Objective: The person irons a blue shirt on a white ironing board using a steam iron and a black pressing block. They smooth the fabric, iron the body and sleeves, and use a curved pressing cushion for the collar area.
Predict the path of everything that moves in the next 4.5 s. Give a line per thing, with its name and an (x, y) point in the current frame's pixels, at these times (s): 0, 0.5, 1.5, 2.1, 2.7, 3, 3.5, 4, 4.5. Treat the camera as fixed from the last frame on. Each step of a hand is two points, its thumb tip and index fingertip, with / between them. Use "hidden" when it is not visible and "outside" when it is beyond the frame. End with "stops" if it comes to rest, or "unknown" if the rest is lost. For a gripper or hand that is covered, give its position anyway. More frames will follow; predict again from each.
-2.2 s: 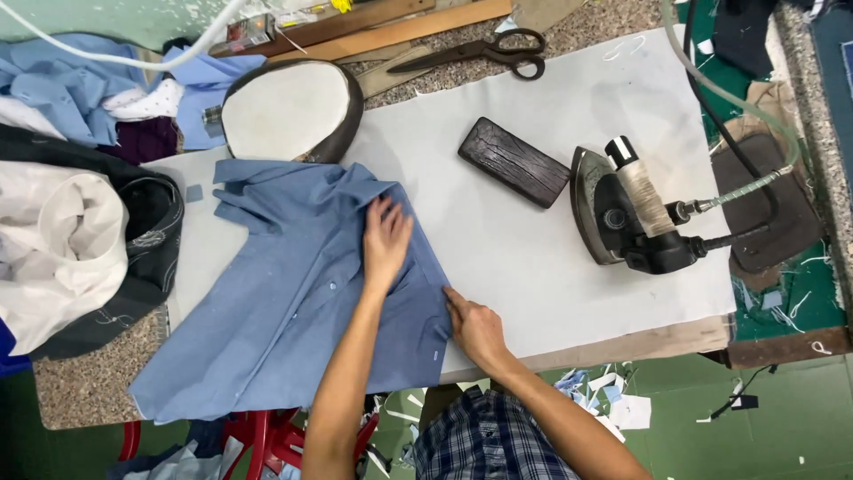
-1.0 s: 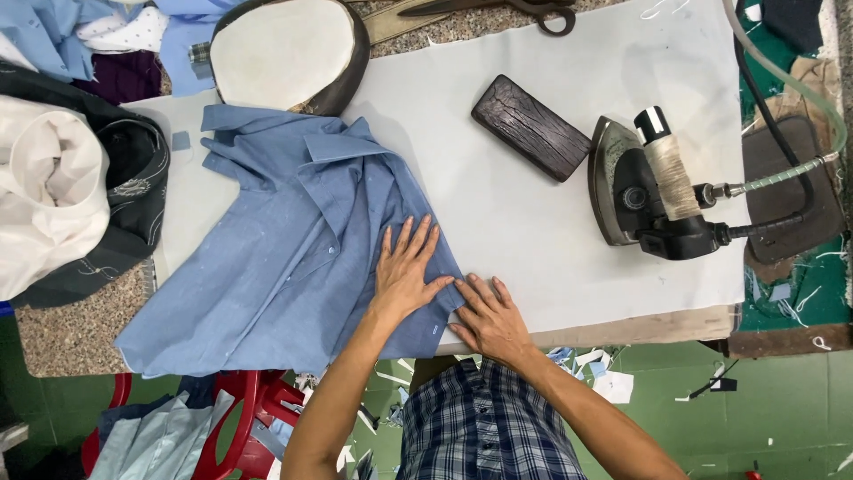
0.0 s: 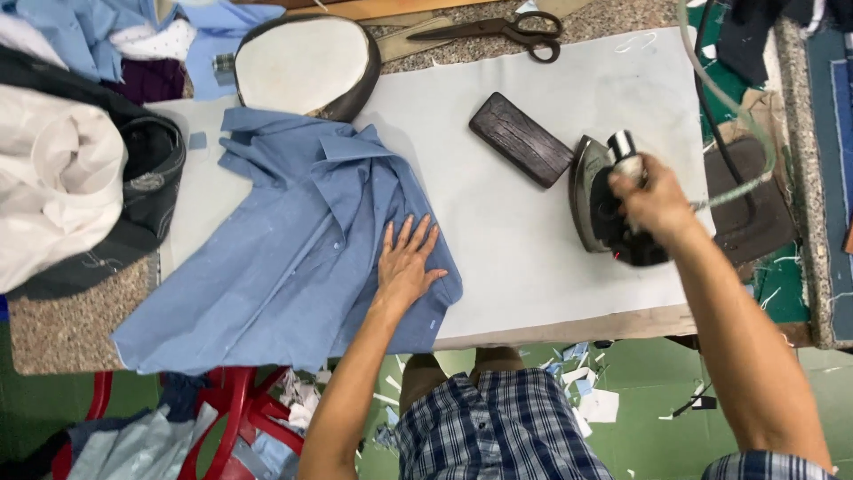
blue shirt: (300, 247) (299, 257) (294, 265) (306, 283) (293, 288) (300, 265) (326, 252) (283, 243) (307, 264)
steam iron: (617, 203) (496, 317) (457, 267) (462, 274) (461, 270) (463, 267) (460, 252) (450, 250) (451, 260)
left hand: (444, 273)/(436, 230) (440, 265)/(436, 228) (448, 372)/(474, 376) (339, 384)/(352, 362) (310, 326)/(297, 311) (404, 202)/(409, 177) (426, 195)/(415, 172) (367, 234)/(354, 225) (334, 347)/(331, 333)
right hand: (604, 185)/(623, 162) (474, 311)/(489, 287) (441, 239)/(464, 238) (442, 236)/(469, 238) (442, 245)/(464, 231) (439, 244)/(464, 245) (437, 250)/(462, 254) (433, 233)/(462, 238) (436, 231)/(464, 238)

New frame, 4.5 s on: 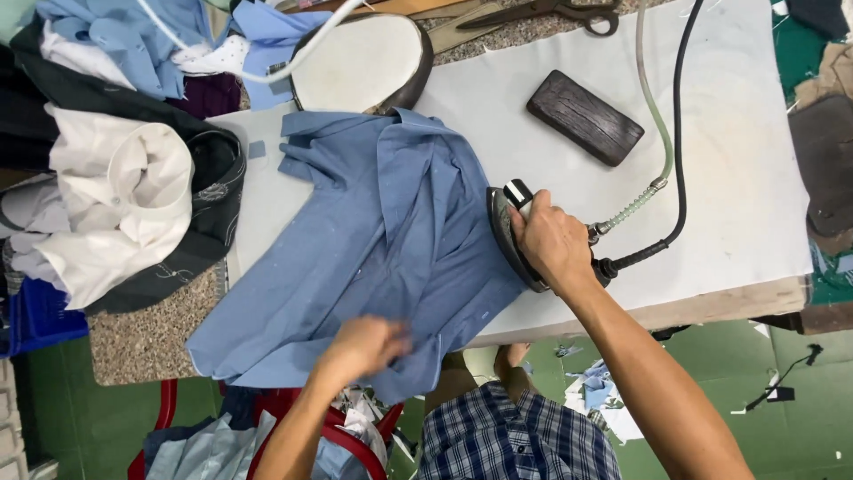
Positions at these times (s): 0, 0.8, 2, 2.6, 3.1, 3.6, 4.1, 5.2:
blue shirt: (373, 260) (377, 249) (363, 240) stops
steam iron: (530, 240) (531, 237) (530, 218) (528, 227) (544, 271) (528, 229) (521, 216) (539, 222)
black pressing block: (584, 117) (584, 117) (592, 124) (419, 284) (461, 355) (438, 352) (429, 352) (462, 297)
left hand: (408, 341)/(401, 328) (389, 168)/(399, 144) (554, 143)/(597, 106) (443, 285)/(429, 258) (453, 368)/(492, 351) (428, 361)/(470, 347) (419, 360)/(458, 345) (470, 298)/(438, 281)
right hand: (509, 212)/(538, 218) (509, 212)/(535, 213) (498, 200)/(528, 200) (507, 200)/(528, 203) (521, 253)/(549, 255) (506, 197)/(535, 204) (501, 181)/(530, 188) (514, 207)/(540, 202)

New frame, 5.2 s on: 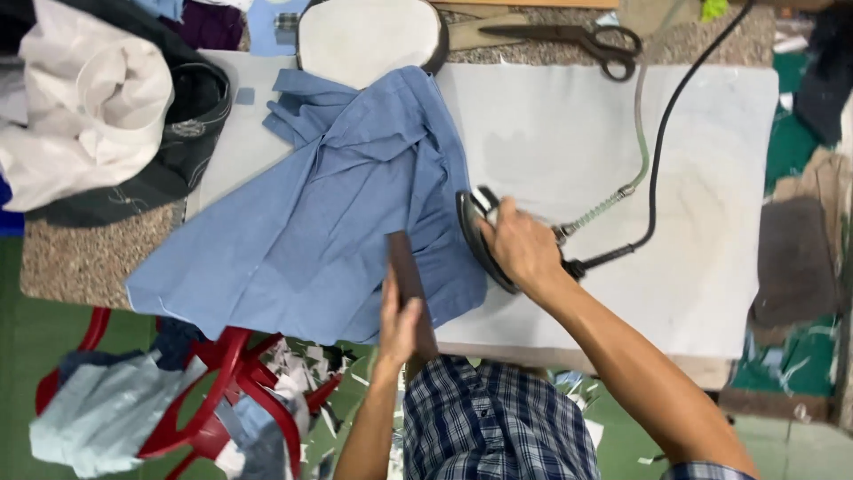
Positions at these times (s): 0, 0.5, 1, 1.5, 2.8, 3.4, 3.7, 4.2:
steam iron: (501, 240) (687, 208) (700, 214) stops
black pressing block: (411, 293) (491, 222) (539, 178) (524, 244) (521, 250) (513, 215) (515, 233) (515, 223)
left hand: (416, 296)/(391, 272) (513, 230)/(486, 194) (517, 230)/(493, 200) (438, 387)/(451, 365) (475, 304)/(476, 296) (474, 303)/(474, 298) stops
right hand: (480, 220)/(506, 222) (690, 204)/(727, 181) (559, 216)/(585, 179) (488, 269)/(470, 241) (477, 243)/(482, 240) (469, 210)/(477, 209) (471, 226)/(478, 224) (474, 215)/(480, 213)

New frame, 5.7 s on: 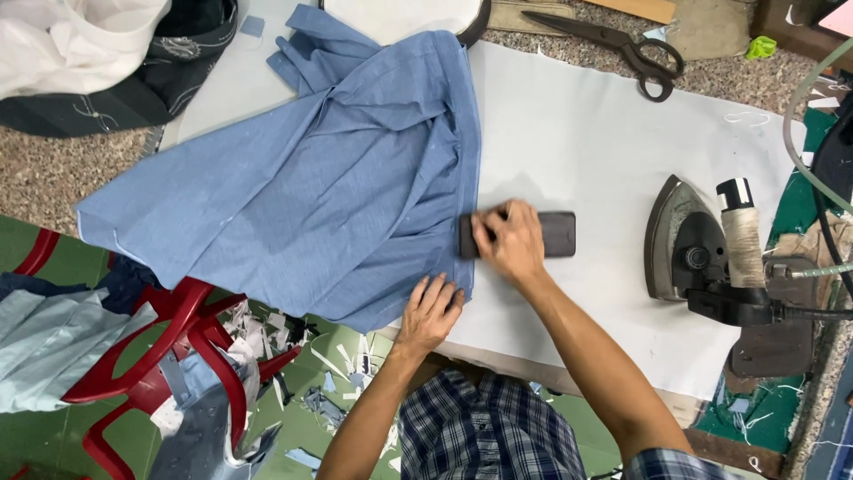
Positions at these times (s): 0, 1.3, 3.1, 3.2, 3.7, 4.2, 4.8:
blue shirt: (313, 180) (322, 176) (306, 190) (299, 199) (310, 176) (325, 179) (314, 175)
black pressing block: (517, 235) (519, 261) (562, 127) stops
left hand: (460, 298)/(462, 294) (458, 301)/(458, 292) (48, 250)/(51, 254) (88, 130)/(93, 124) (457, 260)/(419, 256) (458, 252)/(420, 256) (456, 203)/(461, 165)
right hand: (473, 221)/(482, 223) (476, 247)/(482, 246) (452, 280)/(453, 280) (449, 296)/(447, 293) (441, 291)/(441, 293) (649, 284)/(701, 278) (722, 239)/(730, 233)

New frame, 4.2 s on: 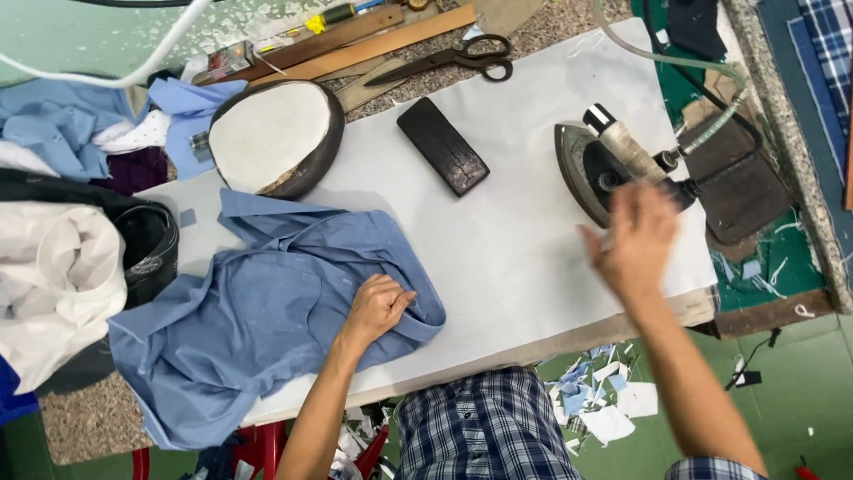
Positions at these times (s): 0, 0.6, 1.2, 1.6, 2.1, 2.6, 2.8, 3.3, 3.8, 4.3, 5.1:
blue shirt: (273, 307) (272, 303) (284, 285) (299, 293) (284, 297) (290, 286) (297, 278) (314, 272) (288, 276) (278, 293) (288, 280)
steam iron: (613, 171) (609, 177) (480, 278) (475, 275) (475, 280) (473, 275) (472, 268) (454, 244) (443, 213) (462, 271) (467, 269)
black pressing block: (443, 145) (443, 145) (443, 145) (443, 145) (443, 145) (443, 145) (443, 145) (481, 117) (501, 115) stops
left hand: (414, 291)/(390, 311) (404, 246)/(388, 218) (422, 222)/(422, 202) (345, 225)/(341, 215) (416, 215)/(423, 195) (435, 211)/(424, 206) (434, 217)/(426, 204) (474, 141)/(492, 106) (384, 165)/(382, 162) (420, 197)/(423, 179) (421, 199)/(413, 197)
right hand: (579, 222)/(610, 196) (600, 159)/(611, 146) (453, 287)/(468, 271) (446, 278)/(465, 264) (442, 274)/(460, 259) (435, 275)/(458, 256) (437, 268)/(462, 258) (423, 228)/(450, 227) (417, 187)/(445, 189) (438, 255)/(458, 248) (436, 260)/(462, 252)

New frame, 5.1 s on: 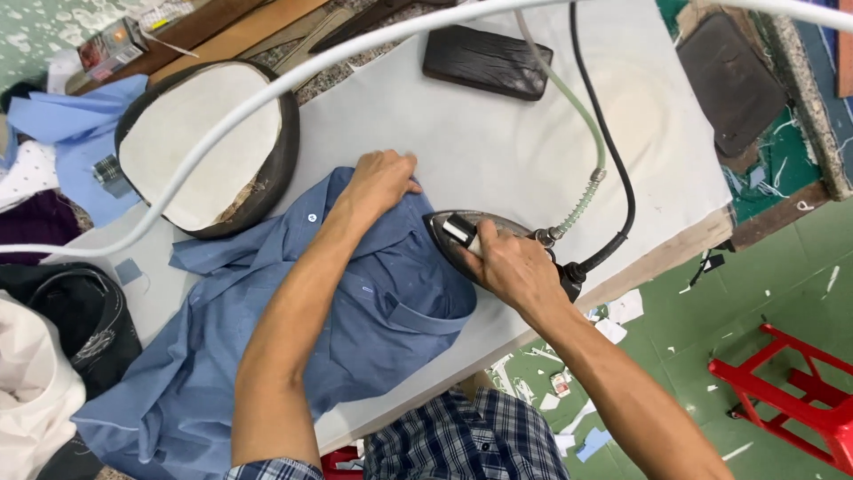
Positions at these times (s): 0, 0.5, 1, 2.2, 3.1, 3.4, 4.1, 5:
steam iron: (493, 253) (453, 208) (457, 212) (451, 217) (451, 216) (454, 218) (454, 204) (637, 134)
black pressing block: (486, 63) (486, 63) (465, 60) (220, 123) (223, 122) (223, 124) (228, 122) (442, 186)
left hand: (414, 182)/(404, 181) (422, 89)/(424, 73) (424, 95)/(438, 49) (268, 155)/(219, 109) (265, 154)/(220, 109) (269, 156)/(220, 109) (264, 153)/(216, 110) (471, 194)/(434, 161)
right hand: (461, 254)/(484, 237) (430, 188)/(461, 186) (434, 191)/(465, 193) (426, 187)/(458, 186) (427, 185)/(458, 185) (430, 189)/(460, 191) (427, 174)/(457, 174) (633, 126)/(661, 97)

